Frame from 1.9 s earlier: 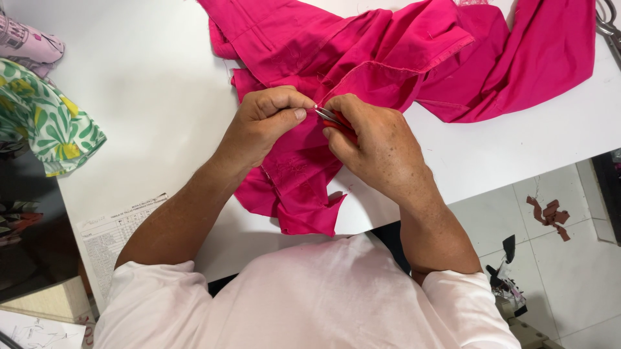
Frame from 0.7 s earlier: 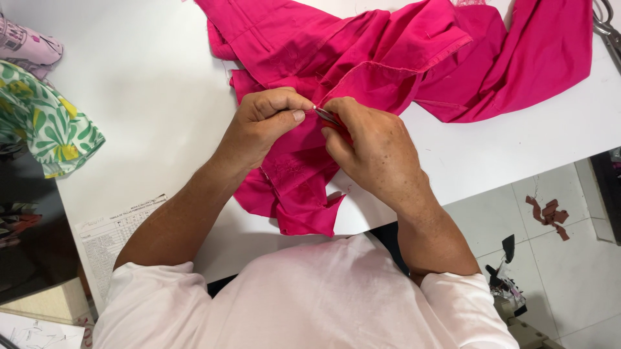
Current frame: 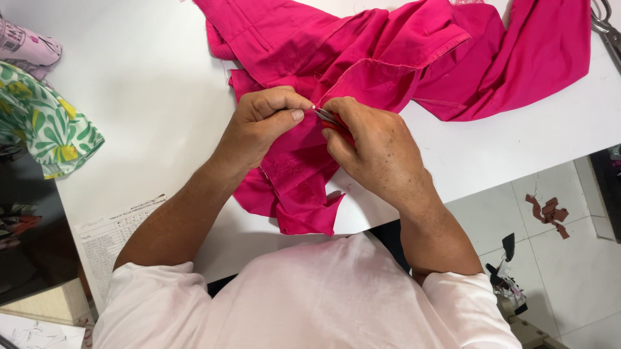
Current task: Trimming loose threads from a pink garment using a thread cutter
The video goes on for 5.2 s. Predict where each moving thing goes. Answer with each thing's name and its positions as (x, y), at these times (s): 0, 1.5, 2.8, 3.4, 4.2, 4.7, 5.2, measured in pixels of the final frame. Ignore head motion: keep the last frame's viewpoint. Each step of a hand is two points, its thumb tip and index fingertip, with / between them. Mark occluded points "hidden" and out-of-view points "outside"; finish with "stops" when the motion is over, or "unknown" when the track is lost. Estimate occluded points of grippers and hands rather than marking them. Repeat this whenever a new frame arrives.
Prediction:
pink garment: (371, 57) (366, 53) (360, 51) stops

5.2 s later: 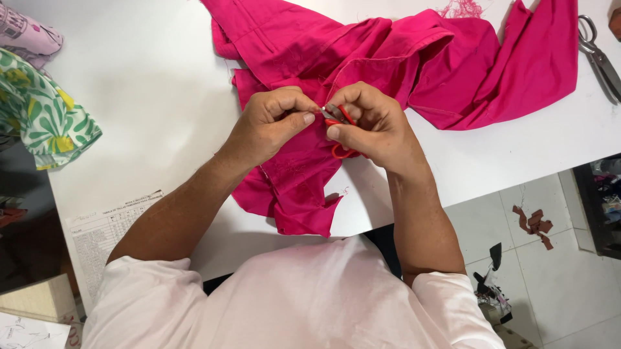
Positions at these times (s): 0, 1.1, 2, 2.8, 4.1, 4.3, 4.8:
red-handled thread cutter: (339, 120) (343, 120) (342, 120) (339, 122) (342, 108) (339, 108) (329, 110)
right hand: (327, 132)/(330, 110) (336, 132)/(333, 115) (337, 131)/(333, 114) (328, 131)/(330, 106) (340, 115)/(341, 78) (336, 112)/(335, 83) (326, 113)/(323, 87)

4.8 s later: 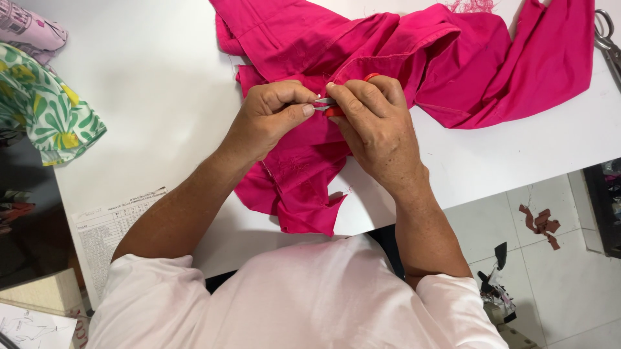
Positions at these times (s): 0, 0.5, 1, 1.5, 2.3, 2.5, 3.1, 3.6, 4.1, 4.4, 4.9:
pink garment: (372, 55) (371, 56) (369, 60) (366, 55) (348, 80) (363, 82) (373, 75) (382, 70) stops
red-handled thread cutter: (335, 108) (339, 104) (336, 131) (346, 126) (433, 65) (457, 48) (359, 110) (402, 111) (395, 104) stops
left hand: (319, 108)/(326, 109) (315, 108)/(324, 108) (316, 105)/(325, 104) (308, 99)/(317, 104) (269, 130)/(278, 125) (289, 113)/(315, 113) (284, 116)/(308, 114) (296, 112)/(319, 106) (301, 111)/(310, 115) (308, 113)/(312, 112) (309, 112)/(310, 112)
right hand: (332, 111)/(329, 84) (334, 108)/(335, 81) (326, 109)/(324, 112) (310, 118)/(327, 98) (422, 47)/(425, 52) (423, 49)/(433, 48) (334, 120)/(320, 92) (370, 108)/(373, 113) (366, 101)/(367, 103) stops

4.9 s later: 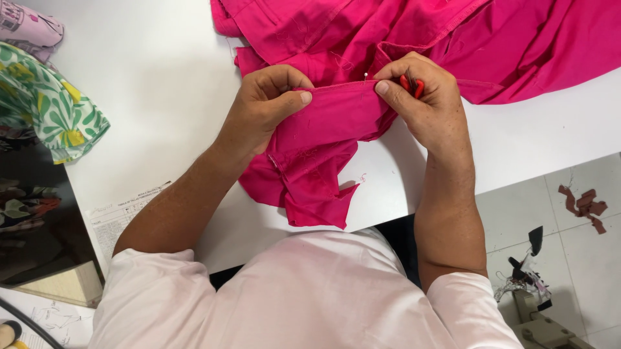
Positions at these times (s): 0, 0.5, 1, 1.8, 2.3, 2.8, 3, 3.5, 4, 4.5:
pink garment: (390, 37) (390, 35) (395, 37) (407, 39) stops
red-handled thread cutter: (411, 85) (409, 85) (412, 91) (382, 112) (372, 112) (369, 110) (369, 109) stops
left hand: (310, 96)/(311, 97) (307, 93)/(312, 93) (310, 103)/(320, 102) (345, 93)/(354, 94) (345, 94)/(354, 95) (351, 93)/(359, 88) stops
right hand: (377, 83)/(377, 83) (374, 79)/(376, 81) (374, 86)/(374, 92) (368, 118)/(368, 108) (358, 120)/(357, 107) (359, 115)/(358, 100) (357, 114)/(357, 100) (357, 115)/(357, 98) (357, 113)/(356, 98) (352, 113)/(353, 102)

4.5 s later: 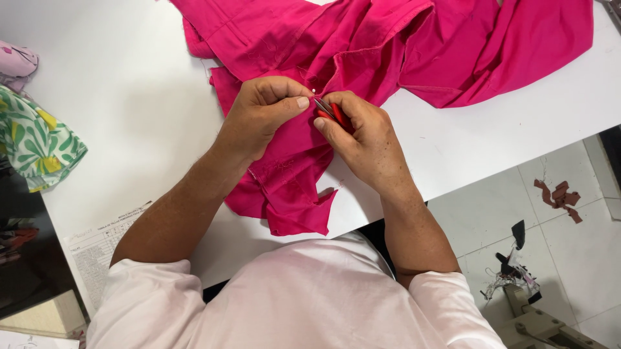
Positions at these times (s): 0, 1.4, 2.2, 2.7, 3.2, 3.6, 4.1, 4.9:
red-handled thread cutter: (332, 113) (337, 125) stops
right hand: (318, 122)/(318, 112) (344, 112)/(325, 121) (329, 125)/(324, 119) (332, 123)/(325, 117) (328, 124)/(323, 119) (330, 124)/(321, 121) (329, 125)/(325, 118) (338, 115)/(323, 120)

